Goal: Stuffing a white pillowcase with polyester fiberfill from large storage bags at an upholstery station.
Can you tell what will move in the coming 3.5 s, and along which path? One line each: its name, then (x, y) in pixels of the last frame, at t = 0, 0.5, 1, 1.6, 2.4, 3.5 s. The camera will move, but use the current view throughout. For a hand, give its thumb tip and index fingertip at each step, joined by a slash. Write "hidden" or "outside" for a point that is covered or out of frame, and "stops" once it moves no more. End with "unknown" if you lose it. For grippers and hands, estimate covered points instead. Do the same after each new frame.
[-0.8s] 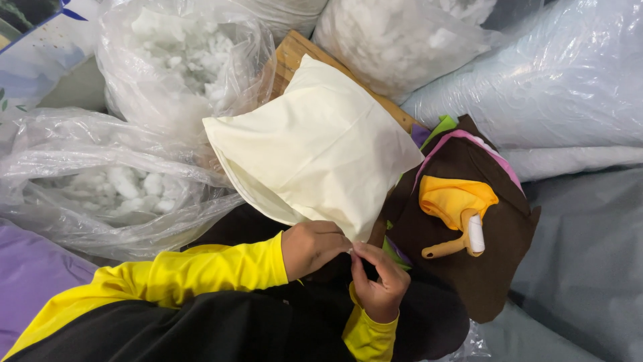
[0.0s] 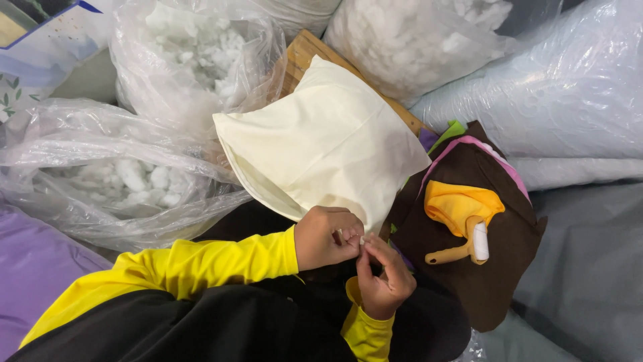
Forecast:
white stuffed pillowcase: (323, 146) (346, 152) (345, 176) (337, 180) (396, 158) (348, 144)
left hand: (353, 238)/(359, 238) (294, 165)/(294, 163) (332, 150)/(326, 103) (315, 102)/(301, 108) (391, 100)/(392, 61) (357, 152)/(361, 130)
right hand: (362, 244)/(367, 244) (439, 259)/(442, 259) (429, 199)/(438, 180) (417, 175)/(423, 177) (469, 170)/(509, 176) (361, 150)/(371, 136)

